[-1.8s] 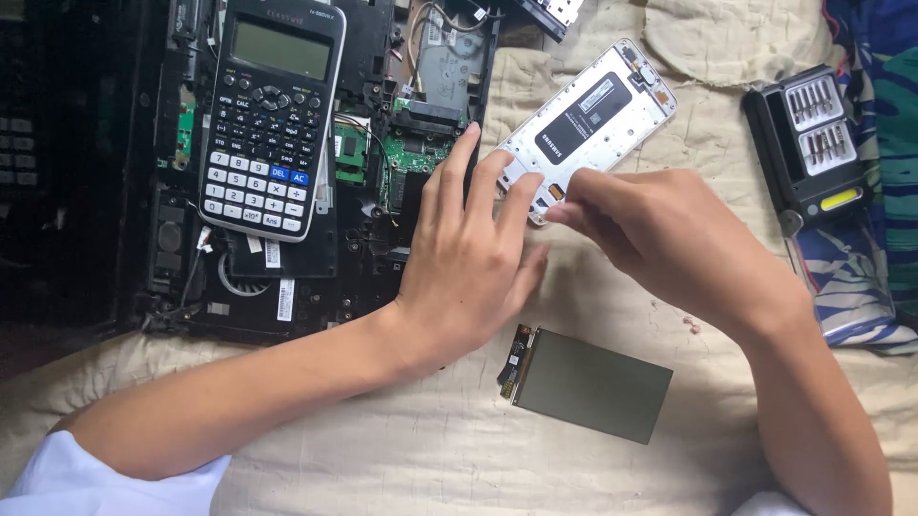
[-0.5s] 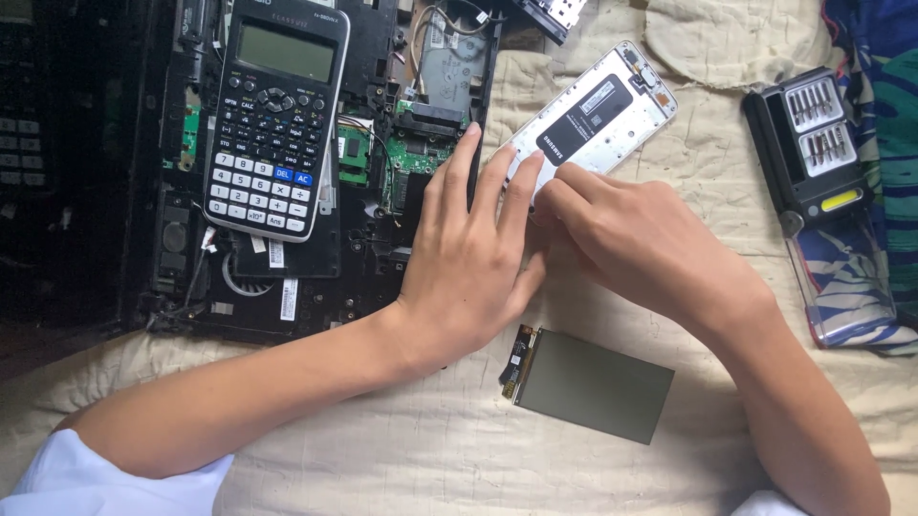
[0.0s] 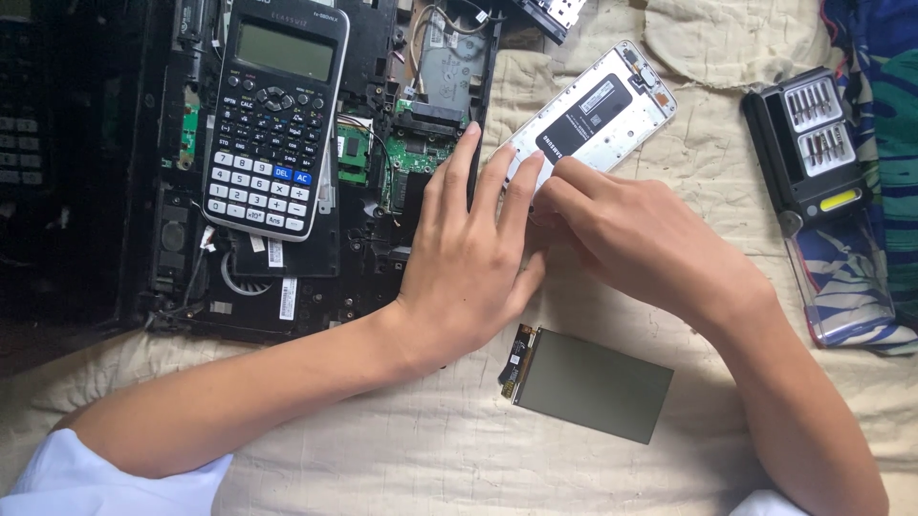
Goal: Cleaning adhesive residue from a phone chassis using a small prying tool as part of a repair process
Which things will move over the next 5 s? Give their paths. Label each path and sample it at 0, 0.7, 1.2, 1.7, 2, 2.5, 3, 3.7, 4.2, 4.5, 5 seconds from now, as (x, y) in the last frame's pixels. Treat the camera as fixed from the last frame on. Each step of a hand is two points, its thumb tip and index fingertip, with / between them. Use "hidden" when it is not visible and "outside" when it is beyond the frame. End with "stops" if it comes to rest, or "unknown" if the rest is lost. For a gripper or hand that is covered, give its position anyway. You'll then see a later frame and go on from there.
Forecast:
white pen-shaped prying tool: hidden hidden hidden hidden hidden hidden (585, 231) (710, 152) (658, 148) (657, 147) (646, 157)
left hand: (542, 248)/(536, 155) (536, 237)/(532, 151) (539, 239)/(531, 150) (515, 244)/(528, 150) (514, 246)/(527, 149) (524, 251)/(526, 150) (548, 241)/(529, 146) (541, 244)/(537, 166) (542, 237)/(557, 186) stops
right hand: (570, 220)/(532, 182) (577, 224)/(562, 211) (571, 218)/(549, 202) (566, 215)/(540, 201) (563, 212)/(536, 194) (580, 214)/(560, 213) (588, 244)/(589, 229) (682, 138)/(711, 145) (654, 137)/(664, 137) (652, 137)/(663, 130) (617, 151)/(654, 166)

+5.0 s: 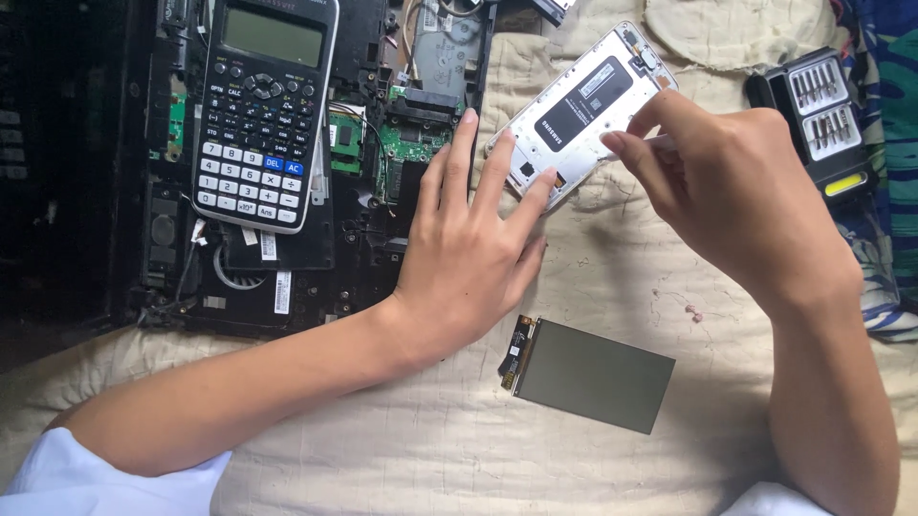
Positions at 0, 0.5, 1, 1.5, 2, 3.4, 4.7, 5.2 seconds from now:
white pen-shaped prying tool: (645, 145) (631, 149) hidden hidden hidden (619, 155) (622, 154) (629, 157)
right hand: (615, 139)/(653, 154) (618, 124)/(668, 177) (615, 148)/(598, 108) (617, 138)/(612, 121) (615, 162)/(612, 124) (616, 150)/(612, 125) (619, 159)/(615, 131) (619, 166)/(607, 130)

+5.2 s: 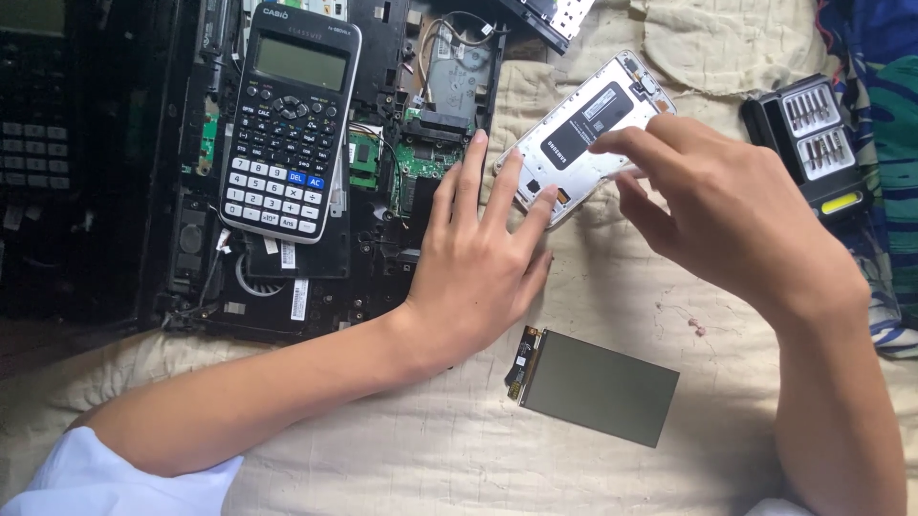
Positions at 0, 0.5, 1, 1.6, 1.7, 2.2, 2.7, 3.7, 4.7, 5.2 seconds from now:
white pen-shaped prying tool: (631, 173) (756, 148) (643, 158) (615, 172) (605, 173) (615, 166) (625, 177) (615, 160) (694, 141) (678, 142)
right hand: (622, 182)/(610, 148) (701, 152)/(704, 108) (627, 162)/(638, 158) (612, 183)/(628, 184) (618, 184)/(623, 181) (619, 174)/(630, 169) (607, 173)/(634, 178) (646, 181)/(629, 165) (648, 134)/(668, 136) (649, 137)/(664, 140)

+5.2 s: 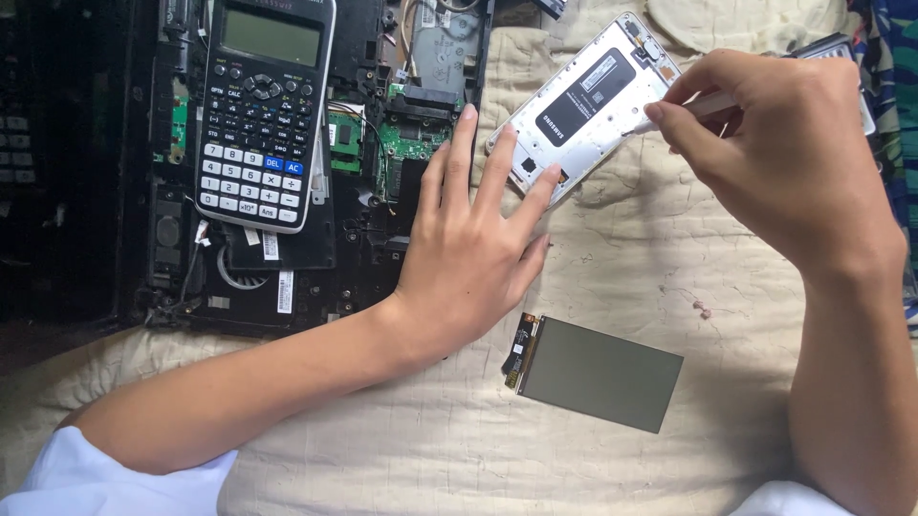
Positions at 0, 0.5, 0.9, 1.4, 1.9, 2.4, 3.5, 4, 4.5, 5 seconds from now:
white pen-shaped prying tool: (684, 113) (676, 116) (671, 118) (671, 118) (673, 121) (657, 121) stops
right hand: (653, 109)/(669, 112) (646, 93)/(665, 129) (649, 97)/(670, 123) (643, 101)/(669, 119) (649, 113)/(661, 110) (639, 88)/(663, 104) (642, 132)/(629, 89) (639, 106)/(631, 82) (643, 110)/(657, 109) (648, 127)/(642, 99)

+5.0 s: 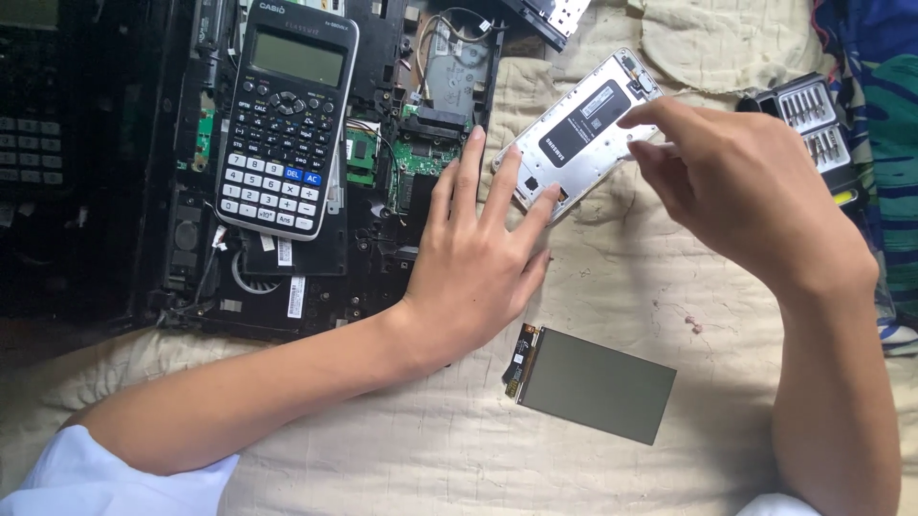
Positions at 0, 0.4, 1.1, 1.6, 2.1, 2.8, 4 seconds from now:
right hand: (642, 151)/(636, 127) (644, 144)/(659, 155) (644, 160)/(634, 121) (642, 146)/(659, 161) (644, 157)/(634, 128) (642, 154)/(632, 124) (631, 155)/(639, 131)

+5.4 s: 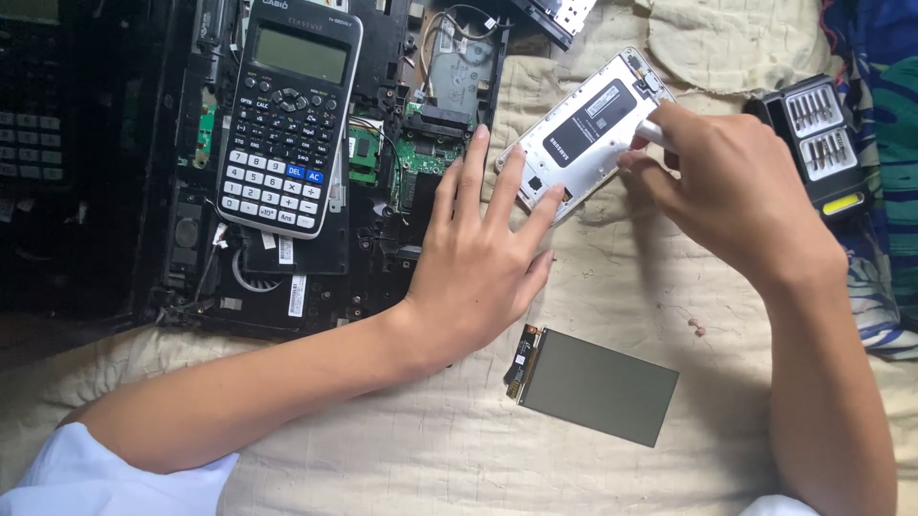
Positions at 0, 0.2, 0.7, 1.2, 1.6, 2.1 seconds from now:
white pen-shaped prying tool: (647, 135) (635, 140) (624, 145) (616, 175) (575, 233) (567, 236)
right hand: (638, 157)/(661, 151) (635, 157)/(661, 163) (634, 159)/(657, 153) (612, 197)/(641, 202) (589, 247)/(614, 250) (609, 254)/(617, 265)

